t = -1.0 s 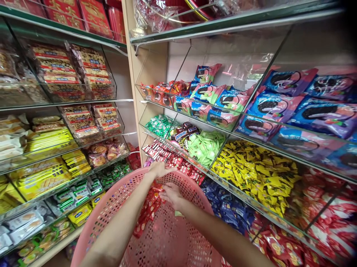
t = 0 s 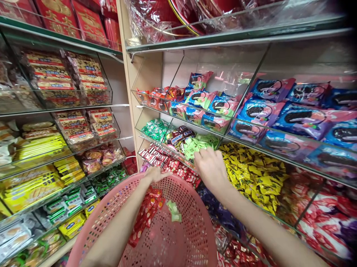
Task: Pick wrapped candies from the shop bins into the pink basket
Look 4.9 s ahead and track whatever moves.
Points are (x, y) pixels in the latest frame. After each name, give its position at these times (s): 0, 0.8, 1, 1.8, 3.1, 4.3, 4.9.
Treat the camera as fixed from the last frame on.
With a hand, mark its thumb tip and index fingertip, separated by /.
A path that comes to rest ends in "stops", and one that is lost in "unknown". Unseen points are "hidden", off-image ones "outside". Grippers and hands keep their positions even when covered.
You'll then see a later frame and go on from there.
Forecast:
light green wrapped candy: hidden (209, 147) (210, 146) hidden (165, 209) hidden hidden
light green wrapped candy: hidden hidden hidden hidden (191, 150) (167, 210) hidden
right hand: (197, 160)/(196, 162) (208, 154)/(205, 158) (211, 151)/(209, 153) unknown

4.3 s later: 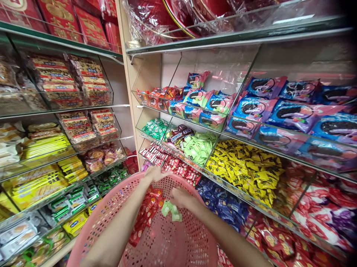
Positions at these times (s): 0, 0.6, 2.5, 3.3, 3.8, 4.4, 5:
light green wrapped candy: hidden (190, 146) (166, 204) hidden hidden hidden hidden
light green wrapped candy: hidden hidden hidden (197, 148) (196, 149) (169, 198) hidden
right hand: (171, 199)/(173, 201) (193, 150)/(191, 152) (172, 199)/(172, 201) (195, 152)/(198, 152) (196, 152)/(197, 153) (173, 201)/(173, 199) (176, 212)/(178, 209)

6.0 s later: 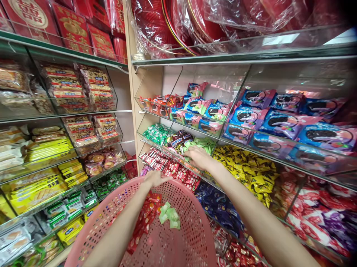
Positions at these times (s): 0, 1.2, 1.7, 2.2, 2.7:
light green wrapped candy: (187, 152) (164, 208) (167, 206) hidden hidden
right hand: (190, 160)/(184, 157) (168, 206)/(167, 209) (172, 199)/(172, 203) (197, 148)/(196, 150) (200, 146)/(197, 148)

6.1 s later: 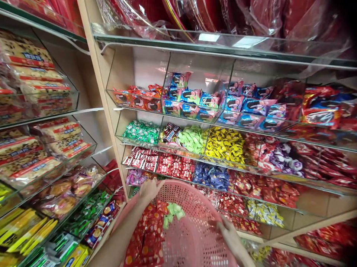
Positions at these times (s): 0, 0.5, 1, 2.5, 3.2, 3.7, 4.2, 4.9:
pink perforated plastic basket: (173, 235) (172, 214) (172, 212) (175, 228) (174, 227) (174, 227) (175, 227) (174, 230)
light green wrapped candy: hidden hidden (195, 146) (174, 200) hidden hidden hidden hidden
right hand: (217, 219)/(214, 214) (213, 211)/(214, 203) (193, 147)/(192, 145) (177, 199)/(176, 197) (175, 202)/(173, 196) (172, 202)/(171, 203) (169, 203)/(169, 208) (164, 203)/(164, 206)

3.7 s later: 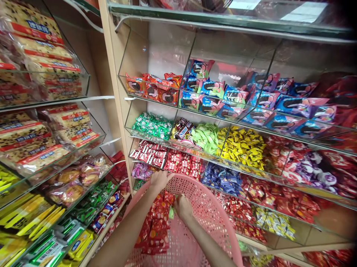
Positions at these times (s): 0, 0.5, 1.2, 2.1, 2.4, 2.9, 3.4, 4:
right hand: (178, 201)/(176, 201) (174, 201)/(175, 207) (171, 203)/(171, 206) (152, 217)/(156, 222) (174, 200)/(176, 209) (175, 219)/(175, 207) (176, 219)/(175, 209) (174, 222)/(174, 209)

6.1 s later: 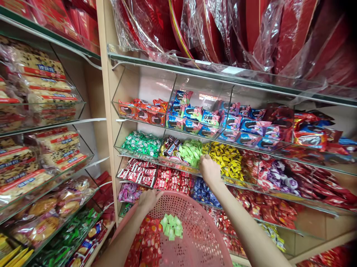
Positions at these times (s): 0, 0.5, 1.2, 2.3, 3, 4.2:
pink perforated plastic basket: (170, 240) (171, 246) (172, 248) (172, 249) (174, 254) (176, 255)
light green wrapped candy: (201, 157) (200, 169) (171, 223) hidden hidden hidden
light green wrapped candy: hidden hidden hidden (195, 162) (202, 161) hidden
right hand: (203, 163)/(202, 163) (199, 173)/(199, 175) (177, 224)/(174, 222) (196, 166)/(198, 169) (201, 160)/(202, 167) unknown

